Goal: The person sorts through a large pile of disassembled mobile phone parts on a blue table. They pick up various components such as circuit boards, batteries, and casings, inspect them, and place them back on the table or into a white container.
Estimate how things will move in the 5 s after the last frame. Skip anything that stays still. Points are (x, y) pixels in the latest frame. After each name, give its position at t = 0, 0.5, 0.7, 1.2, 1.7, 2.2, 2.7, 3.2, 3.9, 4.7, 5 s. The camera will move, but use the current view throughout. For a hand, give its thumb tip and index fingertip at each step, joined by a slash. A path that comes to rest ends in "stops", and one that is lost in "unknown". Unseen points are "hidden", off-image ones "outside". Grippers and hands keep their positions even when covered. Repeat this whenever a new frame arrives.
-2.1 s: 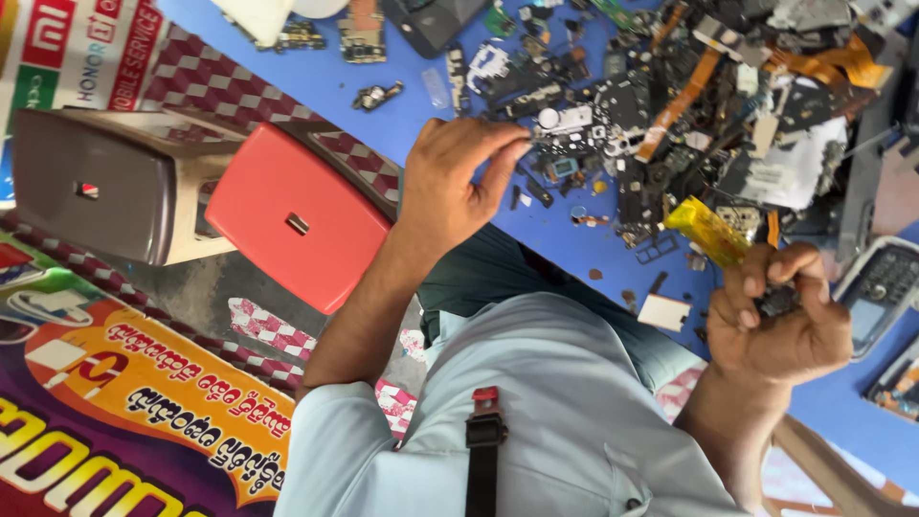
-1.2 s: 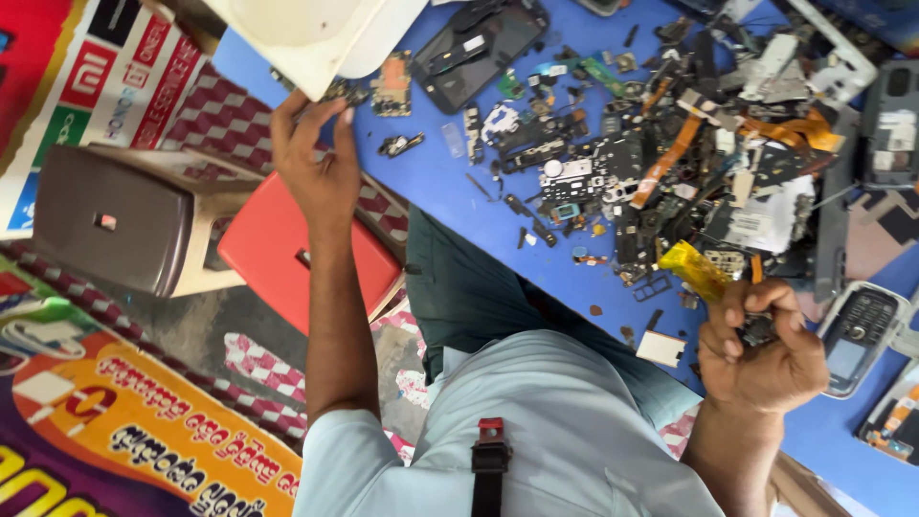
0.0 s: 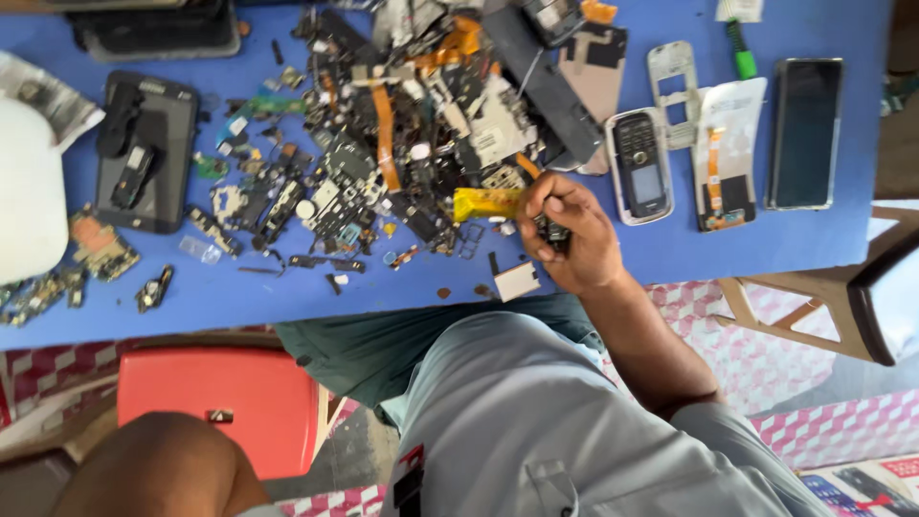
handful of small dark phone parts: (551, 230) (542, 246) (540, 239) (548, 234) (549, 238) (549, 236) (549, 233) (557, 242) (554, 239) stops
silver metal-backed display panel: (497, 126) (497, 126) (497, 126) (497, 126) (497, 126) (497, 126) (482, 147) (459, 133) (372, 57) (418, 80) (437, 91)
black plastic casing piece: hidden hidden hidden hidden hidden hidden hidden hidden (417, 38) (459, 80) (476, 86)
left hand: (129, 355)/(73, 361) (284, 265)/(223, 260) (293, 294)/(231, 286) (468, 192)/(432, 114) (443, 194)/(420, 143) (389, 159)/(399, 126) (493, 175)/(487, 95) (472, 159)/(506, 49) (365, 35)/(342, 4) (415, 63)/(382, 23) (437, 70)/(409, 47)
right hand: (554, 200)/(539, 211) (545, 210)/(532, 218) (537, 217)/(524, 216) (552, 209)/(536, 219) (552, 212)/(538, 223) (551, 219)/(539, 219) (554, 210)/(539, 220) stops

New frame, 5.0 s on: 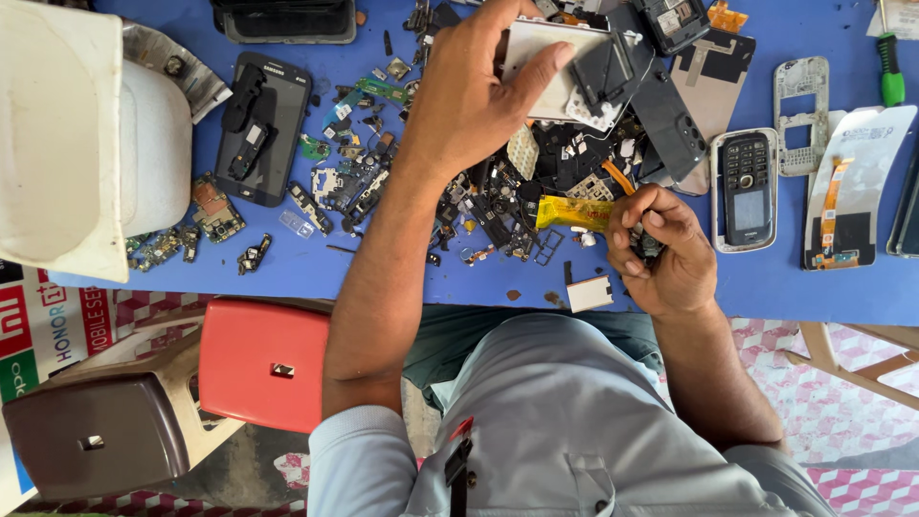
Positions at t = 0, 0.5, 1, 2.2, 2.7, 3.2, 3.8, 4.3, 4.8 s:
handful of small dark phone parts: (645, 243) (647, 242) (655, 239) (688, 235) (674, 218) (689, 227) (687, 217) (690, 200) (690, 202)
silver metal-backed display panel: (560, 72) (636, 82) (609, 181) (559, 205) stops
black plastic casing piece: (605, 72) (650, 118) hidden hidden hidden hidden hidden hidden hidden
narrow dark circuit board: hidden hidden hidden (635, 86) (506, 109) (370, 132) (329, 205) (166, 295) hidden
left hand: (567, 50)/(541, 22) (601, 101)/(619, 43) (566, 199)/(619, 173) (599, 74)/(605, 63) (597, 72)/(562, 54) (376, 142)/(364, 118) (332, 224)/(329, 219) (181, 288)/(161, 293) (160, 262)/(135, 256)
right hand: (655, 215)/(636, 222) (657, 213)/(636, 221) (664, 208)/(646, 213) (703, 205)/(686, 216) (692, 194)/(678, 206) (711, 205)/(695, 218) (701, 191)/(686, 210) (703, 176)/(687, 197) (701, 174)/(688, 193)

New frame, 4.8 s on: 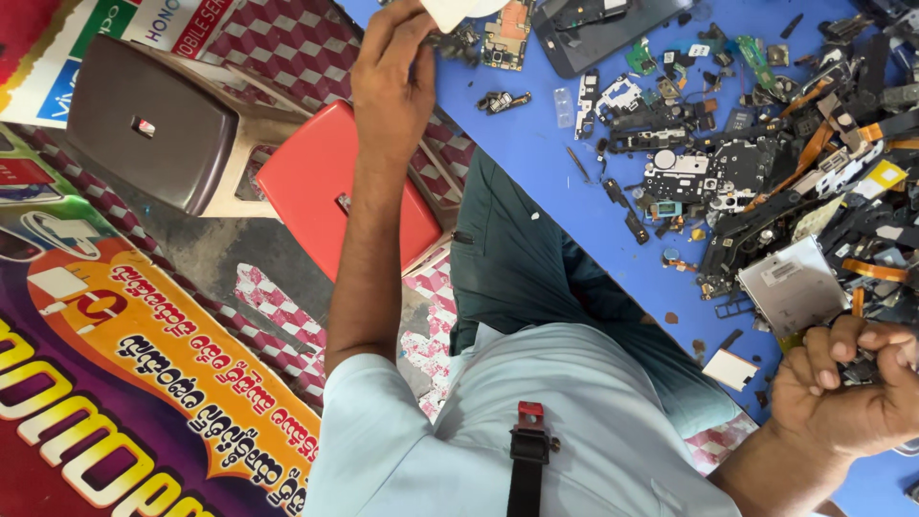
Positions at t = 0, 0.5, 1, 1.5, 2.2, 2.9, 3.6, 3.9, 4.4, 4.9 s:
left hand: (426, 38)/(430, 14) (407, 42)/outside (422, 23)/(425, 9) (424, 21)/(418, 1) (421, 17)/(418, 15) (422, 9)/(425, 2) (410, 4)/outside outside outside outside
right hand: (892, 356)/(866, 361) (896, 352)/(865, 356) (899, 354)/(869, 356) (894, 354)/(867, 354) (893, 352)/(863, 354) (890, 355)/(860, 355) (913, 349)/(878, 355) (898, 346)/(868, 353) (904, 343)/(869, 348) (905, 343)/(867, 348)

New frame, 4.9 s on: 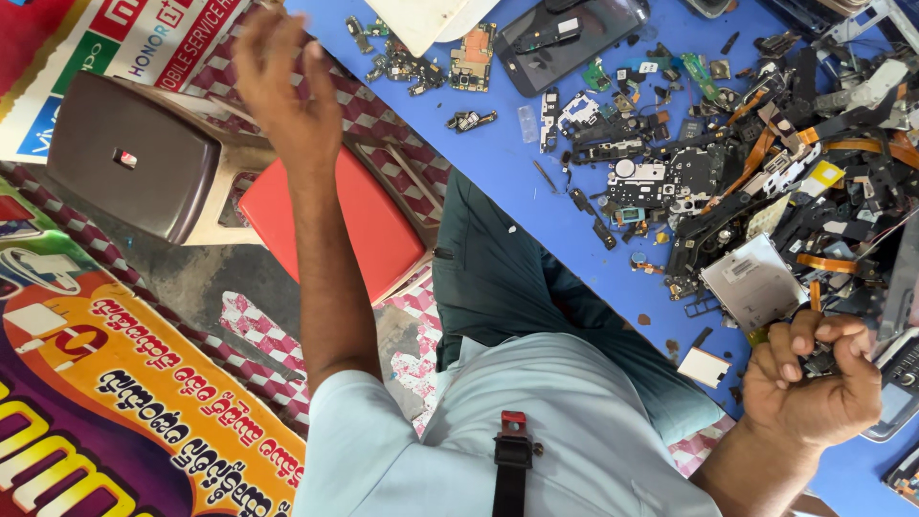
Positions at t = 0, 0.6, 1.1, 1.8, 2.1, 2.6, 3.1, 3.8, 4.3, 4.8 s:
handful of small dark phone parts: (820, 362) (821, 369) (821, 371) (818, 370) (814, 367) (817, 364) (813, 367) (812, 379) stops
green circuit board strip: (701, 75) (701, 75) (701, 75) (701, 75) (701, 75) (701, 75) (701, 75) (705, 87) (711, 91) (804, 180)
small black and silver speaker module: hidden hidden hidden hidden hidden hidden hidden hidden (689, 118) (779, 218)
left hand: (318, 39)/(310, 17) (390, 52)/(392, 48) (384, 47)/(388, 41) (377, 41)/(397, 16) (368, 19)/(382, 19) (323, 50)/(315, 37) (503, 231)/(499, 217) (710, 132)/(707, 104) (689, 127)/(698, 105) (757, 195)/(771, 178)
right hand: (858, 344)/(825, 350) (861, 353)/(828, 359) (862, 353)/(830, 359) (850, 356)/(823, 363) (845, 356)/(819, 361) (840, 352)/(819, 355) (844, 354)/(817, 357) (842, 363)/(816, 368) (838, 361)/(813, 366) (838, 357)/(816, 356)

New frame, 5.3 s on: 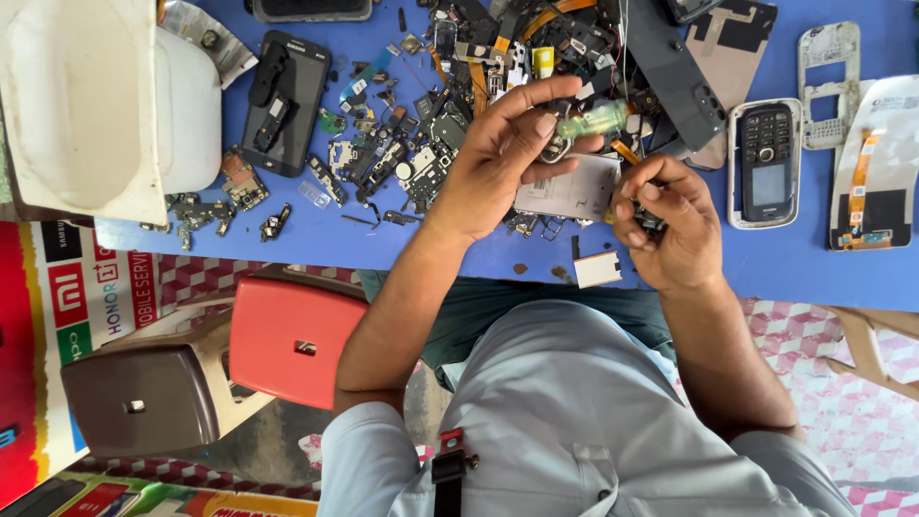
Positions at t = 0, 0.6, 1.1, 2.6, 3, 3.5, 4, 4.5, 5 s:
handful of small dark phone parts: (649, 215) (657, 213) (670, 196) (680, 211) (675, 215) (659, 206) (658, 212) (652, 210) (636, 216)
green circuit board strip: (593, 121) (618, 141) (627, 159) (583, 179) (577, 221) (603, 216) (611, 210) (609, 209) (588, 212)
small black and silver speaker module: (556, 144) (578, 142) (596, 187) (593, 173) (587, 185) (609, 179) (602, 177) (590, 179) (520, 203)
left hand: (547, 119)/(572, 84) (587, 164)/(587, 97) (609, 215)/(621, 142) (583, 193)/(587, 156) (576, 180)/(588, 173) (588, 172)/(610, 161) (585, 178)/(607, 153) (590, 200)/(598, 159) (559, 211)/(560, 189)
right hand: (650, 186)/(636, 192) (665, 183)/(649, 188) (641, 197)/(644, 186) (701, 196)/(677, 199) (683, 185)/(671, 191) (634, 210)/(629, 202) (624, 212)/(623, 211) (629, 209)/(627, 209) (606, 215)/(610, 219)

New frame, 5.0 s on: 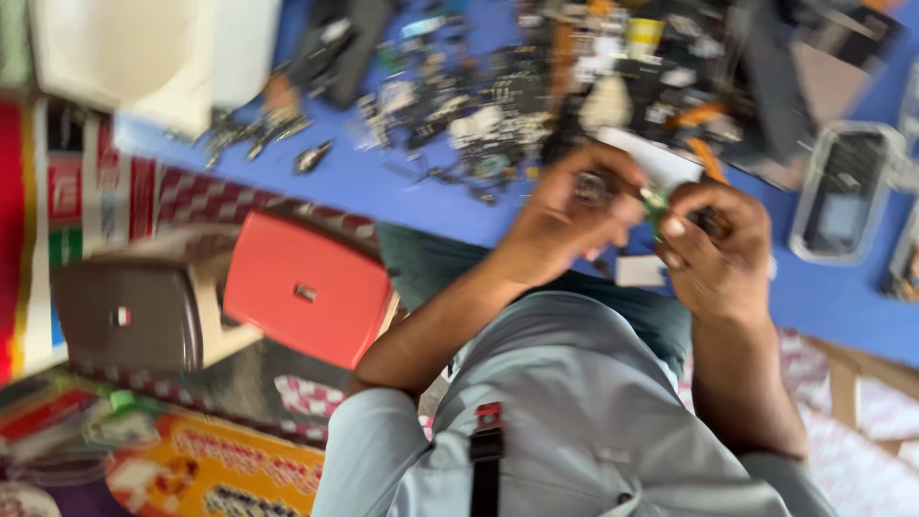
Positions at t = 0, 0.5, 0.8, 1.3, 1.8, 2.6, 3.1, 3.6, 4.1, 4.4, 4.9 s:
handful of small dark phone parts: (708, 223) (679, 236) (684, 227) (684, 230) (666, 213) (663, 213) (680, 202) (681, 202) (679, 196) (688, 207) (731, 197)
green circuit board strip: (655, 208) (351, 153) (199, 104) hidden hidden hidden hidden hidden hidden hidden hidden
small black and silver speaker module: (592, 187) (301, 172) (145, 135) (256, 183) (527, 195) (595, 202) (611, 193) (614, 194) (592, 189) (584, 188) (524, 186)
left hand: (635, 204)/(639, 178) (329, 148)/(329, 139) (168, 96)/(173, 105) (262, 181)/(247, 138) (541, 219)/(544, 177) (591, 226)/(609, 159) (601, 231)/(603, 153) (605, 229)/(607, 165) (606, 238)/(600, 160) (582, 220)/(583, 163) (527, 204)/(531, 166)
right hand: (674, 216)/(677, 220) (682, 206)/(678, 220) (689, 202)/(683, 211) (690, 206)/(676, 212) (639, 219)/(636, 211) (612, 210)/(614, 202) (636, 189)/(630, 191) (640, 189)/(632, 192) (627, 190)/(635, 189) (653, 198)/(650, 202) (759, 159)/(722, 190)

